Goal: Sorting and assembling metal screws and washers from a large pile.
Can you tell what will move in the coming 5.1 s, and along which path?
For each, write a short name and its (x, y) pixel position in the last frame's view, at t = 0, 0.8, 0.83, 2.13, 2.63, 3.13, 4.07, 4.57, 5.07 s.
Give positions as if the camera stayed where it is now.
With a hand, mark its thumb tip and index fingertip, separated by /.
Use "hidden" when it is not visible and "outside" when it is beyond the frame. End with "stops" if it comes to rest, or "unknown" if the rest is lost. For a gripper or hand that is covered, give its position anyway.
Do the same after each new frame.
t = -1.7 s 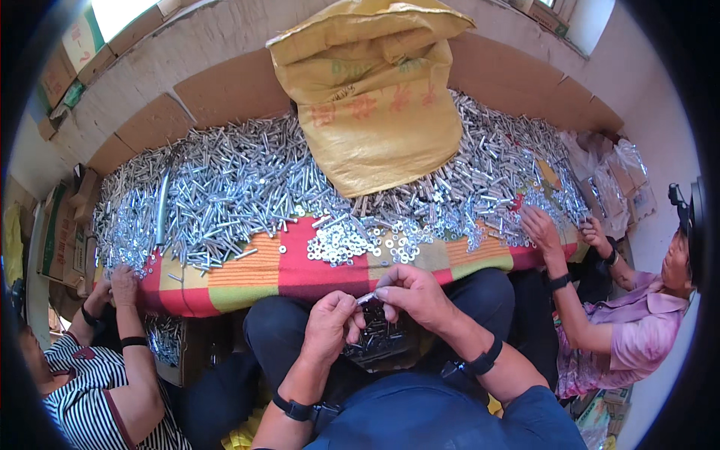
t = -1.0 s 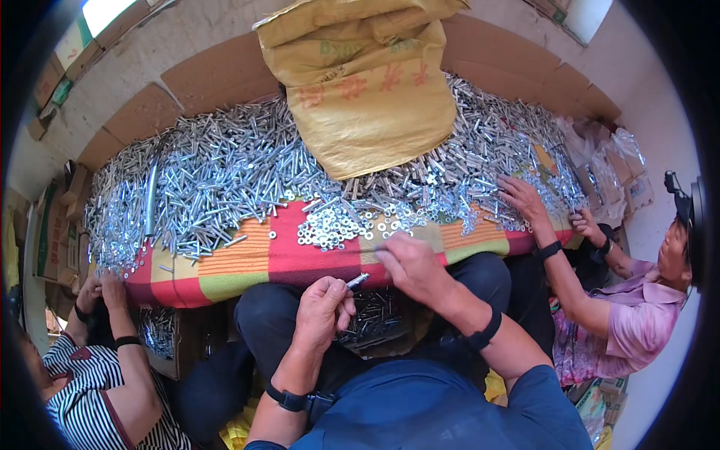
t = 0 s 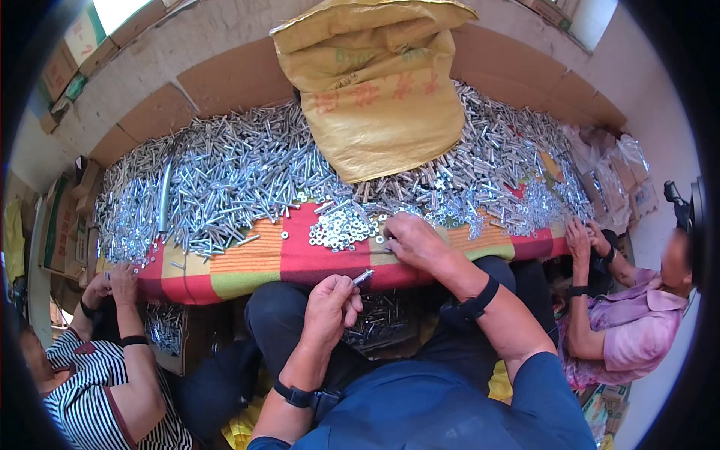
silver expansion bolt: (362, 277) (365, 279) (366, 280) (361, 286) (357, 291) (357, 294) (364, 292) (368, 295) hidden
left hand: (347, 277)/(354, 289) (349, 274)/(359, 289) (350, 275)/(359, 290) (348, 283)/(354, 297) (341, 291)/(345, 303) (343, 289)/(348, 303) (348, 292)/(351, 303) (357, 296)/(355, 301) (297, 238)/(296, 239)
right hand: (389, 241)/(392, 235) (377, 276)/(378, 272) (378, 277)/(377, 272) (373, 280)/(375, 278) (366, 280)/(365, 282) (368, 283)/(369, 282) (375, 305)/(370, 289) (374, 282)/(383, 297) (376, 288)/(378, 278)

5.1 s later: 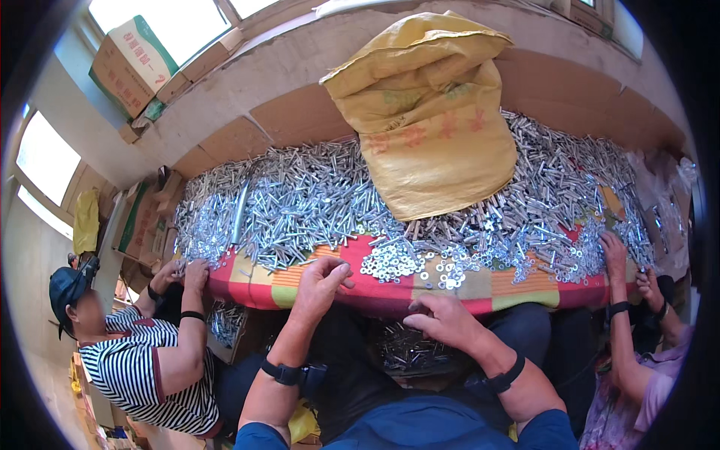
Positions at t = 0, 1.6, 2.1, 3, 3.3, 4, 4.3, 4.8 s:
left hand: (346, 266)/(348, 266) (322, 277)/(331, 275) (323, 276)/(331, 274) (321, 276)/(330, 273) (323, 275)/(331, 273) (326, 270)/(335, 270) (334, 266)/(342, 269) (342, 255)/(351, 259)
right hand: (410, 320)/(415, 311) (348, 229)/(342, 221) (345, 228)/(340, 223) (344, 230)/(339, 226) (346, 216)/(343, 212) (361, 249)/(360, 246) (355, 252)/(361, 250) (363, 244)/(366, 240)

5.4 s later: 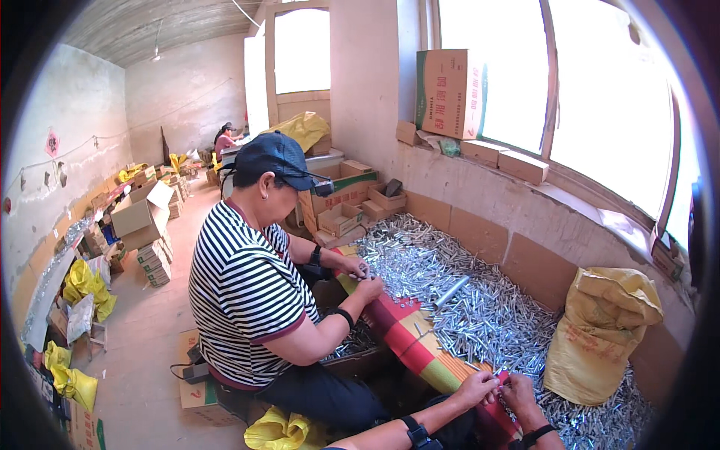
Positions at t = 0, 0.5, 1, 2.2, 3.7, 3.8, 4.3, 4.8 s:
bunch of silver bolts: hidden hidden (502, 416) (494, 442) (491, 441) (491, 441) (490, 439) (493, 434)
left hand: (498, 380)/(498, 385) (498, 387)/(499, 405) (495, 412)/(504, 423) (494, 449)/outside (494, 449)/outside (493, 448)/outside (493, 445)/outside (492, 437)/(492, 447)
right hand: (503, 388)/(506, 385) (519, 391)/(524, 390) (499, 430)/(504, 425) (501, 445)/(501, 438) outside/(502, 449) outside/(502, 449) outside/(496, 449) (512, 440)/(512, 440)

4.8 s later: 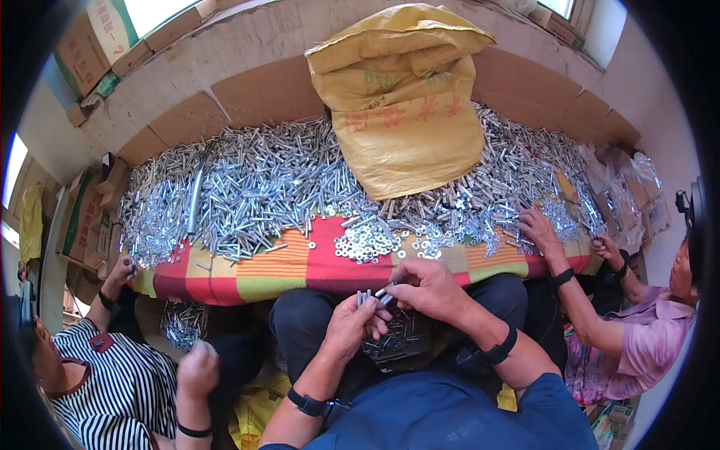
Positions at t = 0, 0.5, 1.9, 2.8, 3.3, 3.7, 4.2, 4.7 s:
bunch of silver bolts: (366, 299) (354, 294) (354, 293) (352, 292) (362, 299) stops
left hand: (370, 299)/(383, 305) (358, 290)/(371, 292) (366, 292)/(373, 291) (354, 286)/(368, 291) (371, 299)/(378, 301) (374, 301)/(382, 302) stops
right hand: (392, 294)/(393, 291) (370, 301)/(372, 292) (376, 219)/(374, 212) (358, 243)/(355, 235) (367, 230)/(363, 223) (417, 227)/(420, 223) (426, 236)/(428, 235) (410, 279)/(406, 276)

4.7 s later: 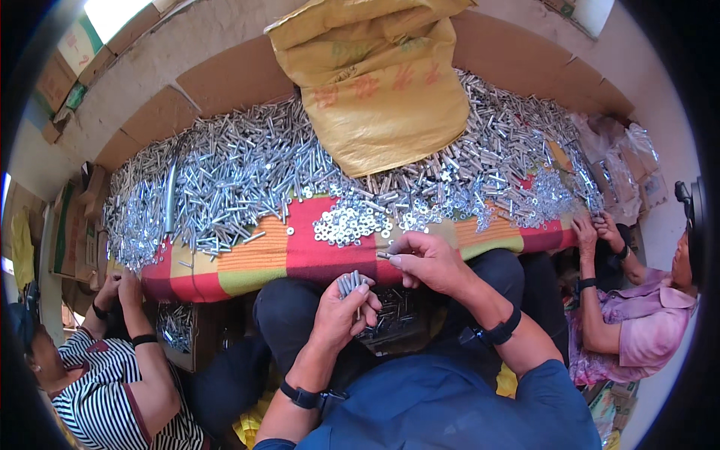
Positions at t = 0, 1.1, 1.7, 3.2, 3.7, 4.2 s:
silver sleeved expansion bolt: (385, 255) (382, 300) (382, 298) (378, 284) stops
left hand: (363, 285)/(370, 282) (372, 291)/(379, 293) (367, 291)/(369, 302) (358, 284)/(365, 294) stops
right hand: (395, 261)/(391, 257) (388, 300)/(382, 299) (391, 297)/(385, 292) (429, 240)/(429, 237) (431, 243)/(428, 239) (421, 248)/(419, 241)

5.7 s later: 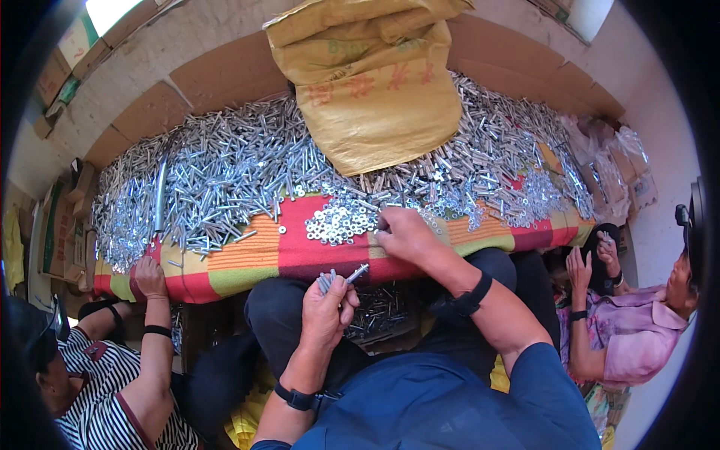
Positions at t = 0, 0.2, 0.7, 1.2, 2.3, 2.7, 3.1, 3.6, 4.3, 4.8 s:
bunch of silver bolts: (327, 281) (326, 282) (330, 283) (332, 283) (333, 283) (340, 287) (344, 285) (345, 283) (348, 288) (355, 294)
silver sleeved expansion bolt: (357, 273) (355, 274) (359, 278) (363, 278) (366, 283) (372, 286) hidden hidden hidden hidden
silver metal sleeve: hidden hidden hidden hidden hidden hidden hidden hidden (367, 272) (378, 293)
left hand: (339, 277)/(346, 288) (338, 277)/(345, 288) (342, 278)/(350, 290) (346, 280)/(350, 291) (347, 281)/(352, 292) (352, 285)/(357, 297) (352, 283)/(364, 292) (355, 285)/(365, 288) (361, 288)/(370, 291) (371, 297)/(377, 295)
right hand: (381, 231)/(384, 224) (378, 251)/(374, 246) (377, 277)/(370, 269) (377, 274)/(374, 272) (379, 297)/(375, 274) (383, 262)/(390, 266) (397, 228)/(406, 223) (400, 229)/(407, 225) (380, 268)/(376, 267) (384, 291)/(382, 290)

